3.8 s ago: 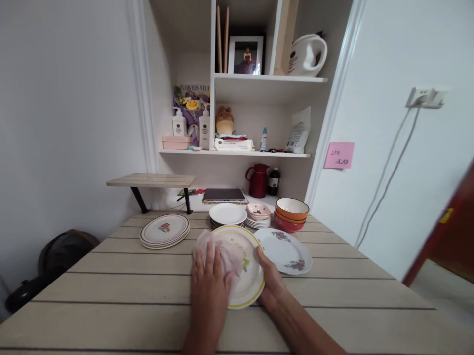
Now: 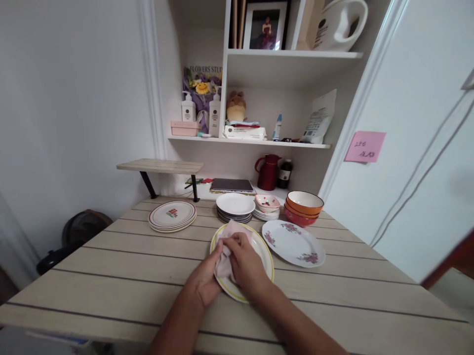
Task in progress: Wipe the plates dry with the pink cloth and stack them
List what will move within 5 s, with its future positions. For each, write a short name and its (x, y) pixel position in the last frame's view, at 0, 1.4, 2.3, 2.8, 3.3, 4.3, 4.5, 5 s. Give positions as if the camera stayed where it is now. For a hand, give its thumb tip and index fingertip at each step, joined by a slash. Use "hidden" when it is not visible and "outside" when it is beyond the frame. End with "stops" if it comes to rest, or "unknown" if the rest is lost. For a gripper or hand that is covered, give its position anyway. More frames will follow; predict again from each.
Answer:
pink cloth: (230, 248) (232, 282) (225, 235) (241, 275) (246, 244) (234, 265) (232, 236) (232, 266)
right hand: (231, 253)/(219, 243) (239, 275)/(229, 263) (228, 248)/(216, 231) (242, 293)/(230, 273) (252, 256)/(242, 238) (235, 282)/(223, 266) (237, 248)/(225, 229) (236, 284)/(222, 259)

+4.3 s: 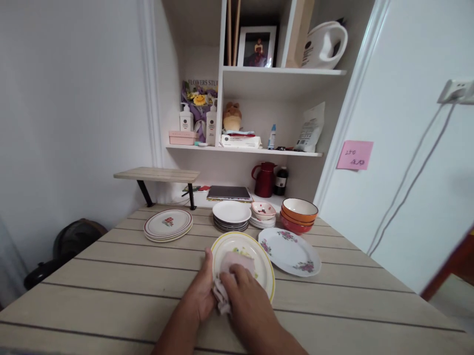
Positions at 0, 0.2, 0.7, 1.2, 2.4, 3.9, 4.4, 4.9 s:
yellow-rimmed floral plate: (242, 273) (241, 275) (244, 274) (238, 273) (231, 265) (233, 263) (238, 262) (234, 270)
pink cloth: (230, 276) (229, 246) (229, 277) (252, 278) (221, 261) (234, 256) (242, 252) (231, 245)
left hand: (217, 251)/(239, 256) (216, 250)/(235, 249) (215, 250)/(239, 257) (211, 249)/(238, 254) (215, 249)/(228, 248) (189, 249)/(189, 235) (236, 266)/(239, 244) (225, 257)/(224, 248)
right hand: (231, 295)/(219, 278) (233, 259)/(221, 239) (232, 297)/(218, 271) (253, 299)/(240, 276) (228, 268)/(211, 247) (254, 250)/(238, 249) (256, 249)/(243, 245) (252, 251)/(235, 254)

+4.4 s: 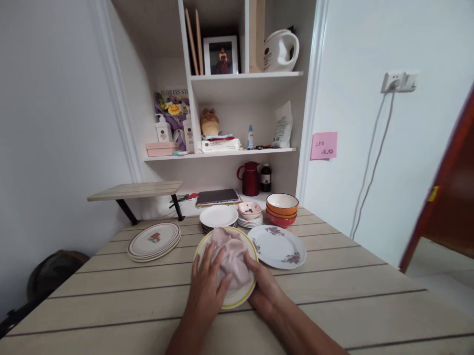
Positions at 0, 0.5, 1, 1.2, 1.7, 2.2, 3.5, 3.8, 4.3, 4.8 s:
yellow-rimmed floral plate: (226, 268) (223, 278) (227, 272) (226, 278) (228, 270) (233, 255) (224, 262) (220, 266) (218, 253) (219, 262)
pink cloth: (230, 257) (219, 252) (210, 259) (203, 276) (208, 278) (218, 273) (202, 276) (199, 280) (197, 260) (185, 256)
left hand: (225, 273)/(226, 250) (214, 266)/(212, 256) (211, 262)/(198, 243) (200, 256)/(191, 247) (203, 257)/(204, 252) (212, 255)/(206, 247) (201, 260)/(199, 252) (197, 264)/(199, 255) (191, 268)/(196, 250) (192, 246)/(190, 231)
right hand: (242, 252)/(230, 250) (238, 254)/(223, 260) (239, 256)/(230, 254) (239, 258)/(231, 253) (242, 252)/(238, 245) (245, 249)/(242, 241) (237, 256)/(238, 247) (229, 268)/(225, 255) (232, 252)/(239, 208) (237, 248)/(236, 233)

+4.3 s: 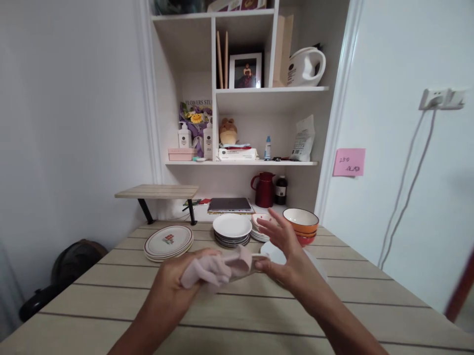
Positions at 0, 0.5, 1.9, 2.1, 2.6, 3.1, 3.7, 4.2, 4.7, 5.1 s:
yellow-rimmed floral plate: (237, 264) (237, 274) (250, 275) (245, 285) (242, 262) (245, 270) (223, 294) (222, 282) (229, 291) (230, 297)
pink cloth: (216, 269) (204, 263) (229, 261) (227, 257) (224, 280) (215, 269) (198, 259) (202, 297) (169, 303) (219, 278)
left hand: (211, 276)/(216, 259) (212, 253)/(209, 238) (228, 266)/(230, 252) (229, 256)/(223, 246) (236, 273)/(235, 262) (219, 282)/(219, 271) (208, 258)/(200, 245) (215, 294)/(211, 293) (183, 306)/(180, 296) (217, 283)/(206, 254)
right hand: (252, 266)/(259, 220) (257, 263)/(254, 246) (258, 265)/(257, 255) (263, 265)/(260, 254) (260, 267)/(262, 256) (251, 266)/(246, 254) (247, 277)/(238, 269) (237, 274)/(226, 274) (240, 299)/(235, 279) (241, 298)/(235, 279)

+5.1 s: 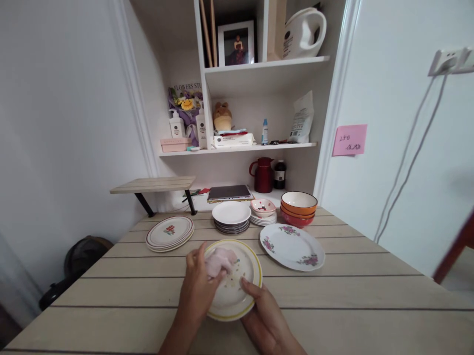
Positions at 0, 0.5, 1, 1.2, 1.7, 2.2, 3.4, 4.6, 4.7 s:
yellow-rimmed floral plate: (230, 279) (228, 277) (228, 279) (229, 279) (227, 279) (222, 286) (225, 282) (221, 289) (222, 288)
pink cloth: (219, 262) (220, 284) (233, 279) (229, 284) (222, 283) (232, 285) (231, 282) (216, 288) (220, 290)
left hand: (218, 267)/(205, 242) (193, 293)/(194, 262) (220, 271)/(221, 289) (218, 267)/(216, 286) (199, 277)/(217, 267) (232, 294)/(244, 273) (232, 267)/(235, 243) (216, 296)/(213, 273) (220, 297)/(220, 273)
right hand: (241, 279)/(235, 262) (244, 277)/(239, 260) (242, 277)/(236, 265) (247, 272)/(236, 265) (248, 273)/(237, 263) (244, 271)/(230, 264) stops

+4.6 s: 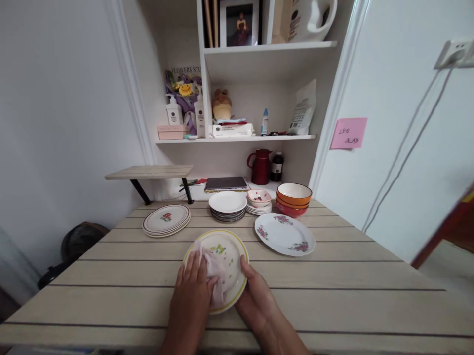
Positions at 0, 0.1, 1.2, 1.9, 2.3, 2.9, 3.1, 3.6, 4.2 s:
pink cloth: (211, 270) (215, 272) (234, 264) (229, 273) (214, 247) (235, 260) (217, 246) (234, 277) (204, 260)
left hand: (210, 277)/(208, 257) (214, 279)/(215, 257) (230, 267)/(237, 249) (224, 275)/(225, 258) (217, 249)/(214, 238) (235, 267)/(240, 249) (220, 247)/(218, 237) (227, 286)/(231, 262) (203, 267)/(201, 251)
right hand: (238, 254)/(223, 251) (239, 254)/(224, 251) (242, 255)/(230, 248) (239, 256)/(227, 252) (241, 255)/(228, 248) (239, 259)/(233, 251) (240, 256)/(229, 247) (237, 260)/(228, 260) (238, 257)/(228, 249)

